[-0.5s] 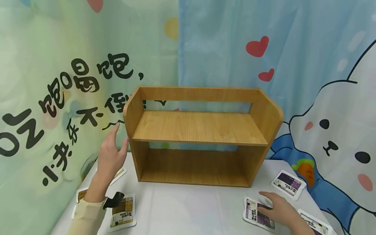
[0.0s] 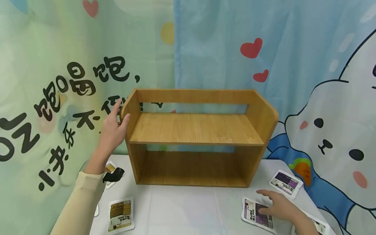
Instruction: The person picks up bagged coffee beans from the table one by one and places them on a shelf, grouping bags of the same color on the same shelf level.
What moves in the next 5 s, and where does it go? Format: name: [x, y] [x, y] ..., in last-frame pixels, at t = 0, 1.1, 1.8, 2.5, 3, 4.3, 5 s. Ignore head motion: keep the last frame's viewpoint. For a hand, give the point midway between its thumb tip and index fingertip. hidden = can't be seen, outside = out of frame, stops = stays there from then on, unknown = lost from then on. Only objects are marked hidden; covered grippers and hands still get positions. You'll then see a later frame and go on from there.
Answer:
purple and white coffee bag: [258, 215] [258, 212] [250, 208] [242, 203] [227, 191] [161, 123] [159, 124]

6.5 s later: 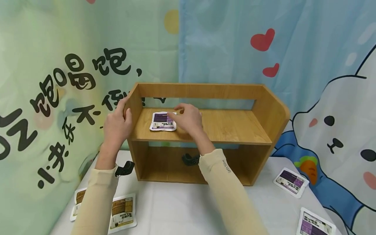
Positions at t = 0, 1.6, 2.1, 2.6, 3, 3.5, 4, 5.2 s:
purple and white coffee bag: [291, 183] [291, 183] [291, 183] [288, 182] [282, 180] [279, 182] [272, 188] [209, 119]
right hand: [185, 112] [304, 150] unknown

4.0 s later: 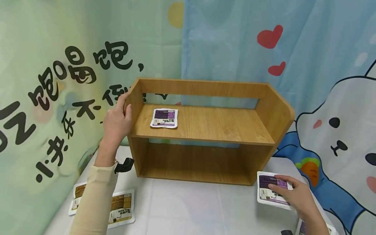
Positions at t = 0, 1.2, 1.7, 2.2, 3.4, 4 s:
purple and white coffee bag: [274, 190] [212, 118] [204, 116] [201, 117] [200, 120] [199, 120]
right hand: [280, 174] [218, 112] [212, 109] [210, 111] [210, 114] [213, 112]

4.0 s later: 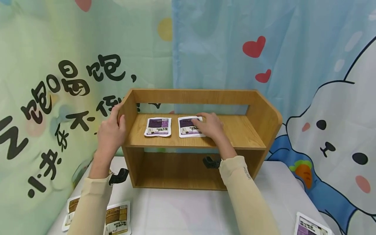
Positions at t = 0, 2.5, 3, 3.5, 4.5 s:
purple and white coffee bag: [313, 227] [290, 223] [291, 223] [285, 221] [251, 197]
right hand: [206, 118] [300, 214] [307, 224] [295, 213] [255, 181]

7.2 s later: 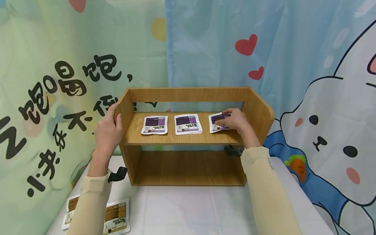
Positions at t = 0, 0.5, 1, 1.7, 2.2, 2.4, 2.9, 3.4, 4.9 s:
yellow-brown and white coffee bag: [116, 217] [116, 217] [116, 217] [116, 217] [116, 217] [116, 217] [116, 217] [116, 217] [150, 190]
left hand: [136, 109] [136, 109] [136, 109] [136, 109] [134, 112] [129, 123] [130, 175] [129, 204] [165, 180]
right hand: [229, 118] [230, 119] [231, 118] [258, 97] [269, 105] stops

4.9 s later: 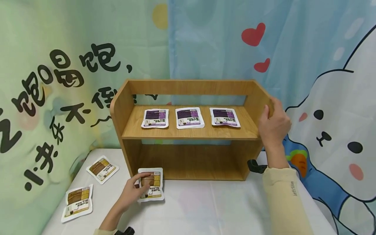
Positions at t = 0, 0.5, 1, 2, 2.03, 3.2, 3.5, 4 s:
yellow-brown and white coffee bag: [150, 185] [160, 162] [156, 160] stops
left hand: [165, 175] [173, 156] [171, 153] [169, 154] [169, 154] [172, 156] [169, 163] [137, 169]

